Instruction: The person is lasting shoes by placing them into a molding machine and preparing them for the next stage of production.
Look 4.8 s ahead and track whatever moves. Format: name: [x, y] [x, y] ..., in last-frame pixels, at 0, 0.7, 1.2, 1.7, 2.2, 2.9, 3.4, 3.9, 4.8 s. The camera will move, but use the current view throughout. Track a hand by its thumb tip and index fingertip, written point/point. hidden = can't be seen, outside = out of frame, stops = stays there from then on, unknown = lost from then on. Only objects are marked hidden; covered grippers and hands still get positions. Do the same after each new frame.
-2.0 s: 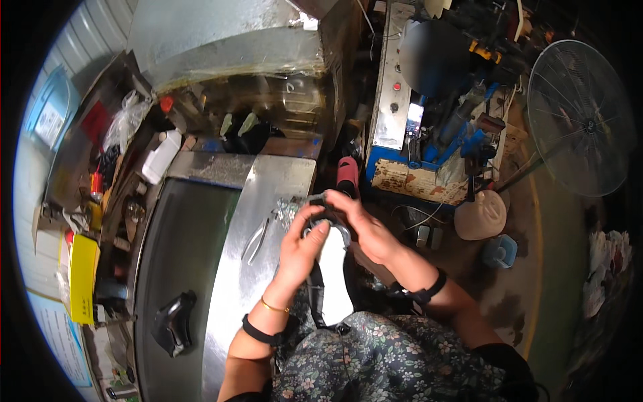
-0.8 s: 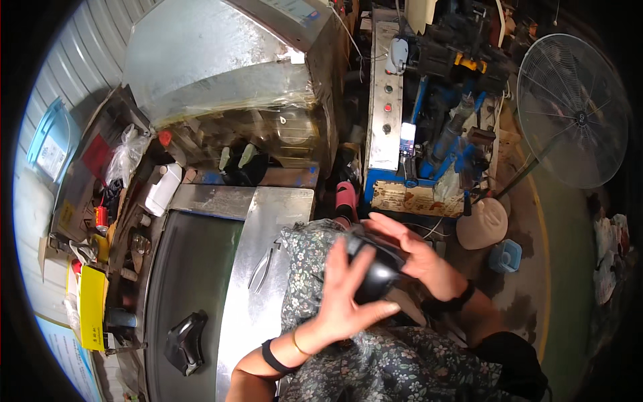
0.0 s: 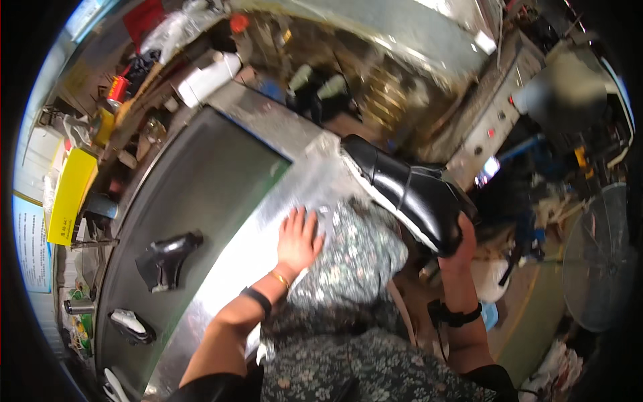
black leather shoe on a last: [410, 196] [352, 112] stops
black leather shoe on a last: [168, 260] [168, 260] [165, 246] [371, 313] [361, 318] [371, 299] [367, 302] [354, 298] [351, 296]
left hand: [320, 237]/[312, 214] [216, 237]/[209, 210] [164, 258]/[147, 234] [340, 348]/[353, 318] [355, 233]/[370, 237] [379, 263]/[382, 224] [375, 270]/[370, 233] [335, 258]/[339, 240] [329, 302]/[325, 267]
right hand: [464, 218]/[453, 202] [402, 238]/[397, 230] [408, 267]/[403, 257] [396, 253]/[396, 228] [365, 311]/[372, 281] [393, 292]/[388, 284] [377, 283]/[392, 263] [370, 304]/[376, 268] [352, 312]/[379, 277]

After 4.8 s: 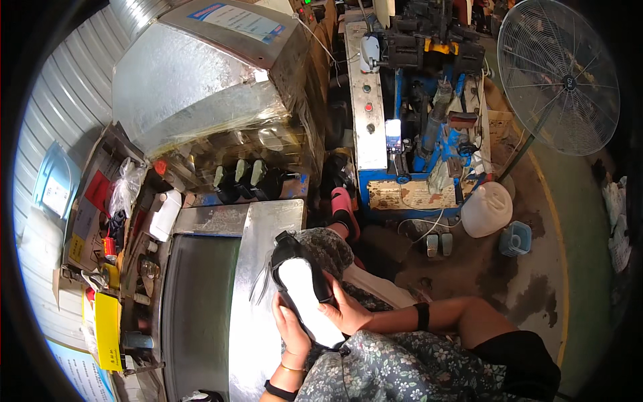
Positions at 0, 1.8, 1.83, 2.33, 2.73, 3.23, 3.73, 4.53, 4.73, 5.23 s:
black leather shoe on a last: [306, 295] [310, 296] [312, 297] [394, 299] [338, 214] [278, 168] stops
left hand: [280, 304]/[275, 285] [326, 289]/[290, 246] [332, 289]/[293, 246] [300, 238]/[296, 229] [289, 270]/[283, 255] [287, 273]/[283, 257] [286, 269]/[281, 254] [283, 265]/[279, 251] [283, 266]/[277, 253] [276, 266]/[272, 248]
right hand: [318, 308]/[326, 272] [320, 283]/[303, 247] [325, 281]/[305, 246] [438, 274]/[422, 274] [393, 202]/[377, 197] [275, 193]/[289, 158] [389, 205]/[385, 199] [456, 192]/[464, 192] stops

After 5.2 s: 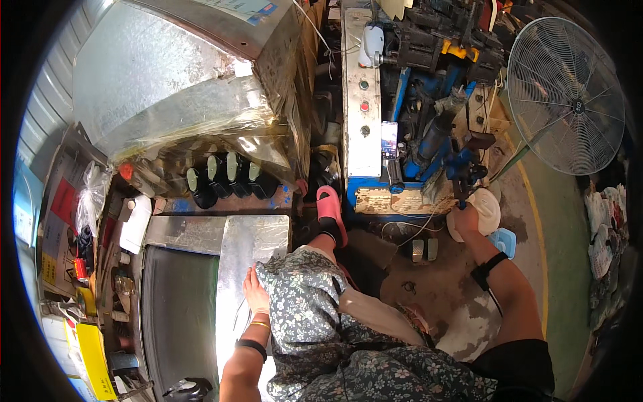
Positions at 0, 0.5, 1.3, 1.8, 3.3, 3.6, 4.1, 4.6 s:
black leather shoe on a last: [188, 390] [188, 390] [188, 390] [187, 384] [317, 373] [315, 350] [319, 348] [322, 344]
left hand: [259, 284]/[253, 265] [260, 282]/[254, 264] [264, 296]/[250, 282] [179, 386]/[183, 384] [276, 337]/[269, 313] [289, 323]/[264, 294] [301, 324]/[271, 297] [303, 320]/[274, 286]
right hand: [454, 208]/[458, 210] [455, 207]/[459, 210] [452, 201]/[462, 194] [462, 204]/[467, 200] [303, 352]/[291, 326] [339, 326]/[334, 318] [320, 324]/[324, 307] [341, 330]/[331, 299]

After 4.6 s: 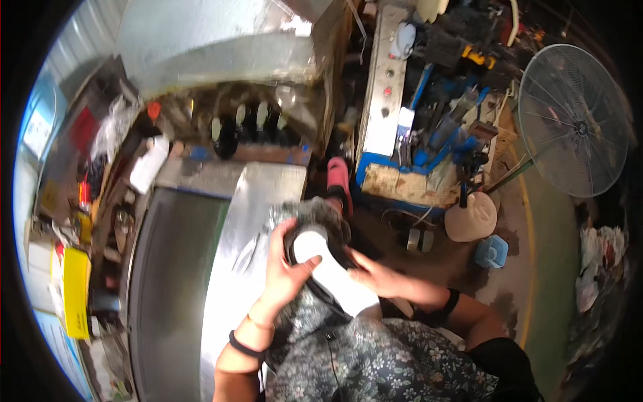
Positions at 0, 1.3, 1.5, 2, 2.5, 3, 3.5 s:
black leather shoe on a last: [331, 271] [324, 288] [322, 283] [323, 280] [273, 317] [186, 288] [194, 146]
left hand: [314, 249]/[291, 215] [306, 231]/[304, 216] [308, 236]/[311, 216] [324, 250]/[306, 210] [221, 244]/[249, 237] [145, 292]/[126, 265] [199, 153]/[183, 150]
right hand: [346, 268]/[338, 242] [338, 218]/[320, 204] [310, 225]/[294, 224] [322, 230]/[309, 211] [285, 349]/[238, 319] [274, 256]/[266, 252] [274, 271]/[261, 262]

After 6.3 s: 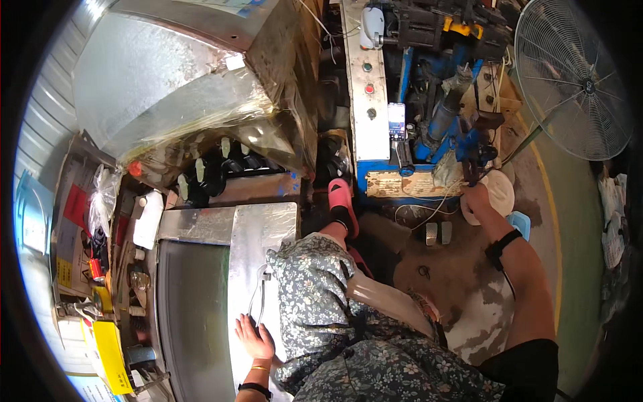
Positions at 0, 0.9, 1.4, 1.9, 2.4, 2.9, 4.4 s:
left hand: [261, 327]/[245, 316] [261, 327]/[245, 317] [262, 326]/[246, 316] [262, 326]/[247, 316] [267, 326]/[250, 315] [213, 380]/[200, 382] [288, 341]/[413, 340]
right hand: [461, 188]/[466, 195] [462, 188]/[466, 192] [463, 187]/[466, 191] [463, 186]/[466, 193] [470, 184]/[475, 182] [472, 173]/[479, 177] [471, 190]/[476, 192]

